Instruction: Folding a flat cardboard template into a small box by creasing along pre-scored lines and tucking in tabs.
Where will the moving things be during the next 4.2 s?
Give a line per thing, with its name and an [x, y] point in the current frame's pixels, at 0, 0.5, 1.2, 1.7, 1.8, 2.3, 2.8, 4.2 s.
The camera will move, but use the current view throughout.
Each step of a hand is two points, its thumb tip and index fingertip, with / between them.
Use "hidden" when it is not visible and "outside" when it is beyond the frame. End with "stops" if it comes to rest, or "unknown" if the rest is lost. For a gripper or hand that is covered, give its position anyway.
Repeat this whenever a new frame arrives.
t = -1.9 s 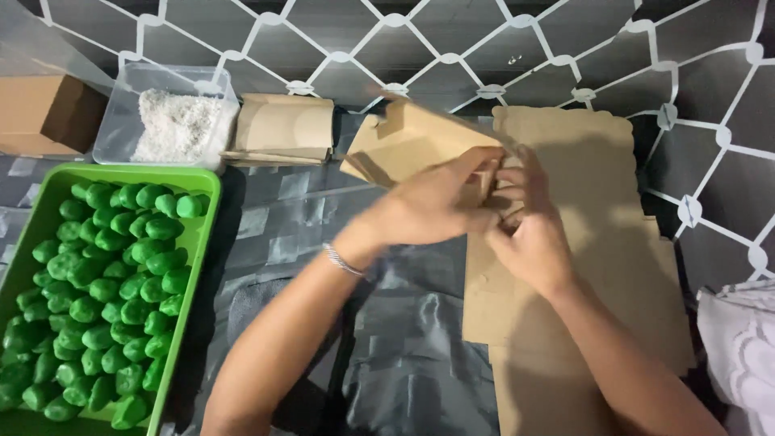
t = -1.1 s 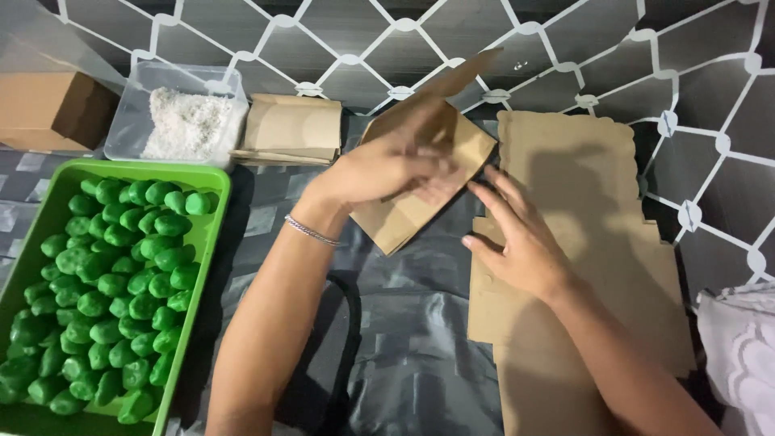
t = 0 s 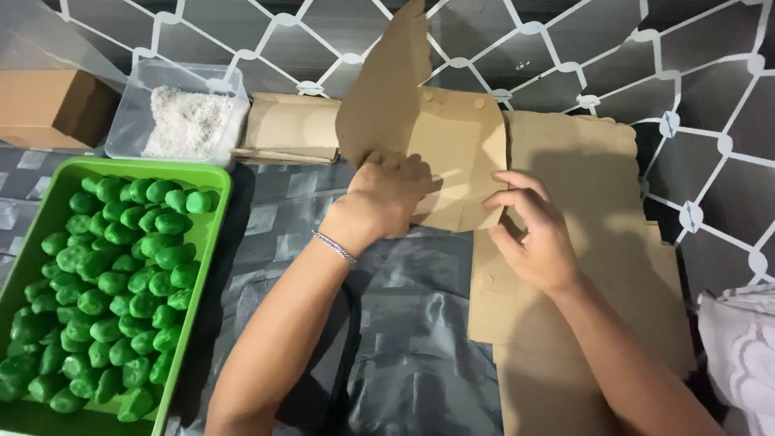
brown cardboard box with scalloped lid: [434, 157] [430, 152] [404, 150] [394, 149] [395, 149] [394, 147] [397, 144] [409, 148]
left hand: [423, 220]/[434, 188] [405, 225]/[401, 219] [419, 232]/[435, 185] [418, 218]/[413, 197] [419, 219]/[416, 191] [485, 221]/[471, 171] [452, 193]/[459, 189] [470, 187]/[477, 193]
right hand: [496, 220]/[489, 205] [513, 193]/[511, 184] [469, 226]/[482, 196] [468, 220]/[461, 212] [464, 218]/[459, 213] [475, 212]/[474, 202] [476, 220]/[476, 206] [486, 215]/[494, 201]

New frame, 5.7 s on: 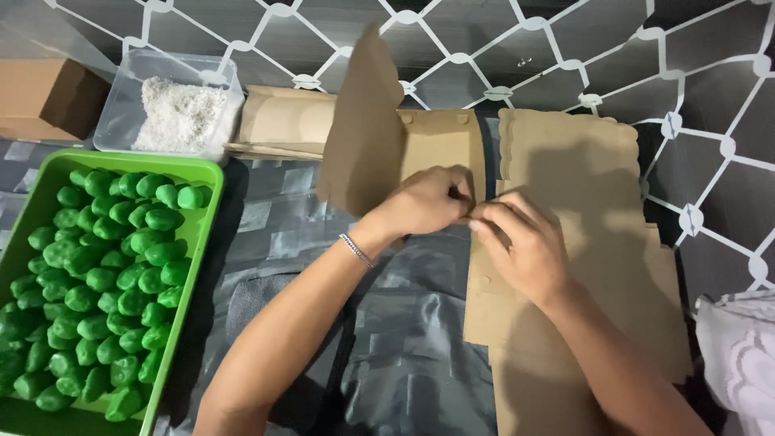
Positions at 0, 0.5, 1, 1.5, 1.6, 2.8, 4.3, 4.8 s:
brown cardboard box with scalloped lid: [412, 155] [414, 152] [395, 136] [404, 142] [406, 139] [396, 127] [445, 128] [444, 129]
left hand: [476, 205]/[476, 199] [402, 225]/[417, 196] [396, 216]/[405, 206] [402, 216]/[408, 198] [397, 210]/[400, 201] [451, 191]/[481, 143] [433, 191]/[423, 202] [420, 193]/[423, 201]
right hand: [474, 218]/[473, 213] [489, 209]/[487, 201] [459, 198]/[449, 178] [444, 187]/[434, 186] [448, 185]/[437, 185] [433, 209]/[425, 220] [445, 185]/[444, 183] [434, 189]/[436, 184]

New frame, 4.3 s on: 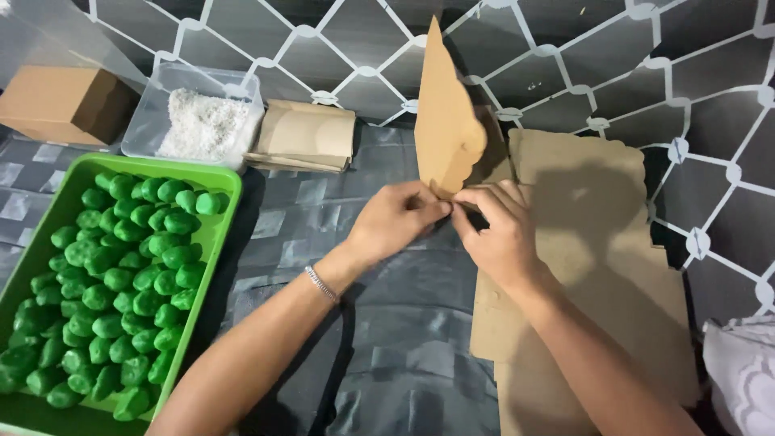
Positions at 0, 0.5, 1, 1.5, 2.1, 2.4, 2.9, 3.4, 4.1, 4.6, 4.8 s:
brown cardboard box with scalloped lid: [458, 145] [456, 147] [473, 150] [471, 155] [482, 161] [478, 159] [477, 159] [480, 158] [478, 165] [481, 164] [482, 170]
left hand: [445, 206]/[434, 216] [431, 208]/[434, 215] [431, 204]/[434, 207] [431, 203]/[434, 206] [436, 204]/[433, 211] [432, 211]/[429, 216] [432, 211]/[429, 216] [431, 206]/[433, 206] [430, 206]/[430, 209] [422, 203]/[429, 207] [417, 202]/[426, 212]
right hand: [456, 200]/[456, 199] [446, 204]/[448, 199] [444, 182]/[459, 198] [448, 194]/[438, 177] [456, 186]/[447, 172] [452, 187]/[445, 175] [461, 185]/[457, 193] [467, 194]/[466, 205] [443, 183]/[443, 180] [440, 190]/[441, 189] [446, 194]/[446, 192]

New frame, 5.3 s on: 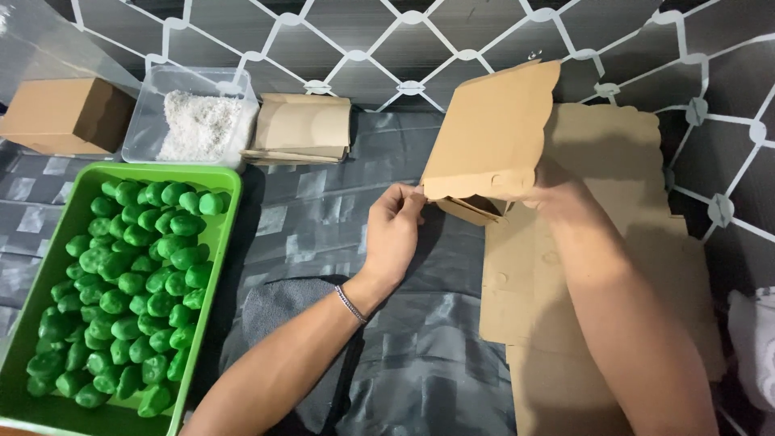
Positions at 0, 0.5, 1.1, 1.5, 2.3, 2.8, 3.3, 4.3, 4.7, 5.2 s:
brown cardboard box with scalloped lid: [487, 151] [472, 147] [452, 144] [447, 144] [443, 145] [442, 138] [454, 131] [455, 144] [460, 149] [462, 144]
left hand: [419, 190]/[428, 205] [422, 190]/[412, 178] [400, 182]/[403, 207] [396, 181]/[400, 208] [389, 179]/[400, 200] [388, 166]/[381, 190] [386, 136]/[395, 125] [429, 124]/[432, 103] [449, 147]/[433, 106] [441, 127]/[439, 113]
right hand: [447, 179]/[449, 180] [442, 181]/[450, 183] [438, 195]/[430, 200] [436, 197]/[426, 198] [432, 198]/[425, 200] [419, 188]/[417, 177] [412, 162]/[413, 152] [437, 136]/[445, 115] [474, 105]/[473, 98] [471, 108]/[468, 100]

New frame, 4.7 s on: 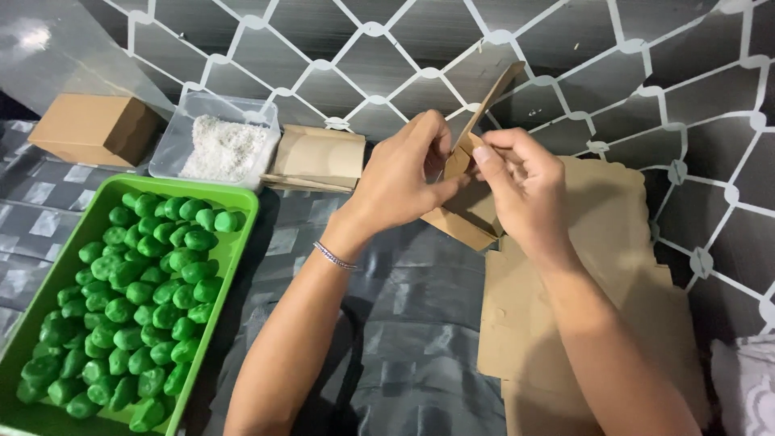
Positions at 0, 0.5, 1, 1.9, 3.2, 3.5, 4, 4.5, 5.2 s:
brown cardboard box with scalloped lid: [467, 188] [469, 184] [475, 181] [479, 177] [480, 181] stops
left hand: [457, 185]/[446, 148] [452, 167]/[451, 155] [457, 157]/[464, 149] [467, 146]/[466, 142] [469, 149]/[473, 143] [470, 149]/[472, 145] [458, 144]/[461, 142] [459, 147]/[462, 147] [460, 148]/[461, 149]

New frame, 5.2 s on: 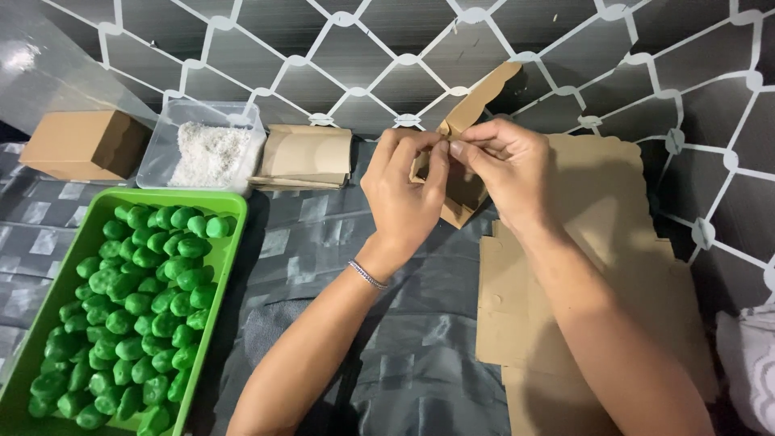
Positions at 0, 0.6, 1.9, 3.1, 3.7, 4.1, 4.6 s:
brown cardboard box with scalloped lid: [461, 173] [458, 174] [465, 172] [469, 176] [477, 175] [474, 175] [466, 178]
left hand: [438, 138]/[438, 140] [433, 139]/[430, 142] [451, 142]/[452, 130] [452, 145]/[460, 127] [471, 157]/[471, 125] [470, 158]/[466, 122] [457, 149]/[445, 117]
right hand: [453, 144]/[460, 137] [449, 147]/[455, 141] [462, 141]/[458, 138] [473, 151]/[470, 138] [479, 152]/[478, 136] [474, 151]/[476, 126] [462, 154]/[456, 146]

